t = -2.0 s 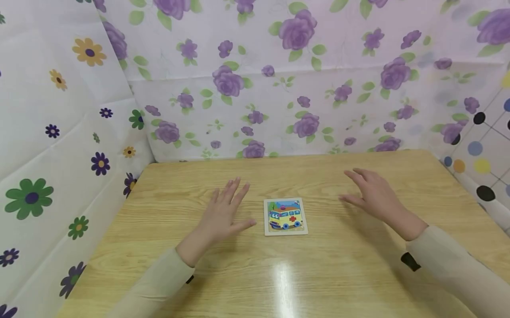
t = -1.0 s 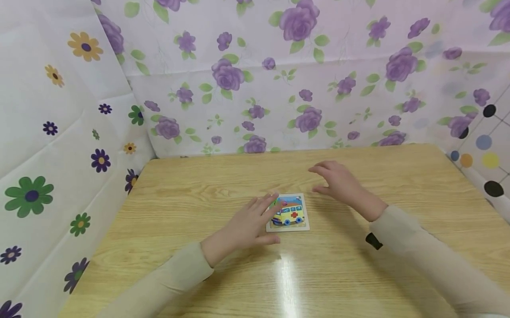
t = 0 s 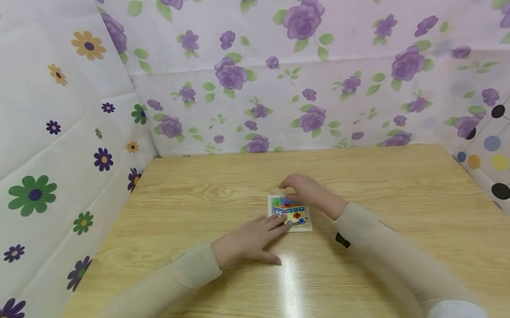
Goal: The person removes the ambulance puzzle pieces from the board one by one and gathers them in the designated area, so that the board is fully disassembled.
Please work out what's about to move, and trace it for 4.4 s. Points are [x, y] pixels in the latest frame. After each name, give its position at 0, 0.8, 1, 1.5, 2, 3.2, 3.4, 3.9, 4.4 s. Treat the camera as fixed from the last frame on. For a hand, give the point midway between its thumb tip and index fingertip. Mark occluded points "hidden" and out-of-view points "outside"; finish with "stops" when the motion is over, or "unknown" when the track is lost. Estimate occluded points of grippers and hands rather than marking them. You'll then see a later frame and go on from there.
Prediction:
right hand: [279, 192] [274, 201] [273, 201] [273, 201] [271, 198] stops

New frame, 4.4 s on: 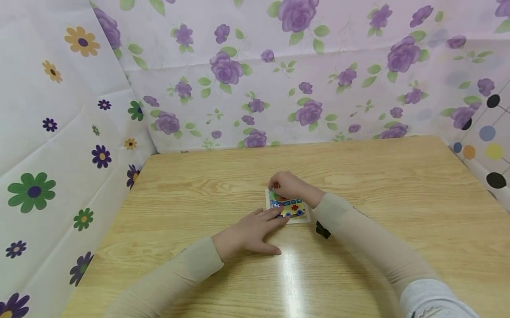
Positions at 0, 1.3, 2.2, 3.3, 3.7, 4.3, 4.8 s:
green tree puzzle piece: [273, 195] [280, 191] [312, 179] [329, 190] stops
right hand: [269, 189] [277, 183] [311, 171] [326, 183] [326, 184] [319, 182] [303, 184]

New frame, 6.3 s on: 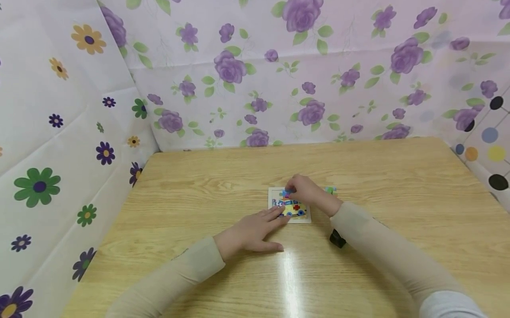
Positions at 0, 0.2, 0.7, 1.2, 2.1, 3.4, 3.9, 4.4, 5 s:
blue puzzle piece with red siren: [285, 193] [285, 194] [286, 193] [286, 193] [285, 194] [284, 193] [285, 191] [295, 186] [325, 182]
right hand: [284, 194] [284, 193] [285, 191] [287, 191] [285, 190] [282, 188] [282, 187] [293, 181] [321, 179]

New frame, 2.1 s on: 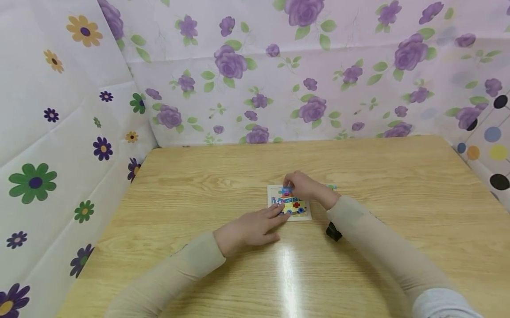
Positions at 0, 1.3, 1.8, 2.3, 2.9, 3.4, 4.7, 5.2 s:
blue puzzle piece with red siren: [285, 192] [284, 191] [285, 189] [296, 184] [325, 181] [350, 184] [350, 190] [350, 190]
right hand: [285, 188] [282, 186] [282, 185] [293, 179] [322, 177] [345, 179] [344, 185] [343, 184]

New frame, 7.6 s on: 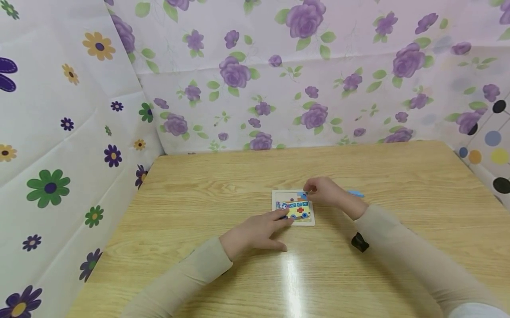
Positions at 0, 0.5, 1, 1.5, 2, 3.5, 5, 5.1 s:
blue and orange corner puzzle piece: [302, 196] [302, 196] [302, 196] [303, 195] [304, 196] [302, 194] [310, 189] [312, 188]

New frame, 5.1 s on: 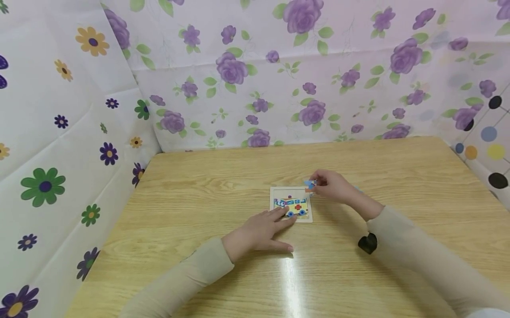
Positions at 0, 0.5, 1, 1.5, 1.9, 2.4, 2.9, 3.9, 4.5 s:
blue and orange corner puzzle piece: [310, 185] [322, 183] [346, 181] [363, 184] [371, 189] [371, 191] [372, 192] [370, 191] hidden
right hand: [307, 184] [318, 180] [342, 178] [360, 179] [368, 185] [368, 188] [370, 187] [364, 190] [352, 185]

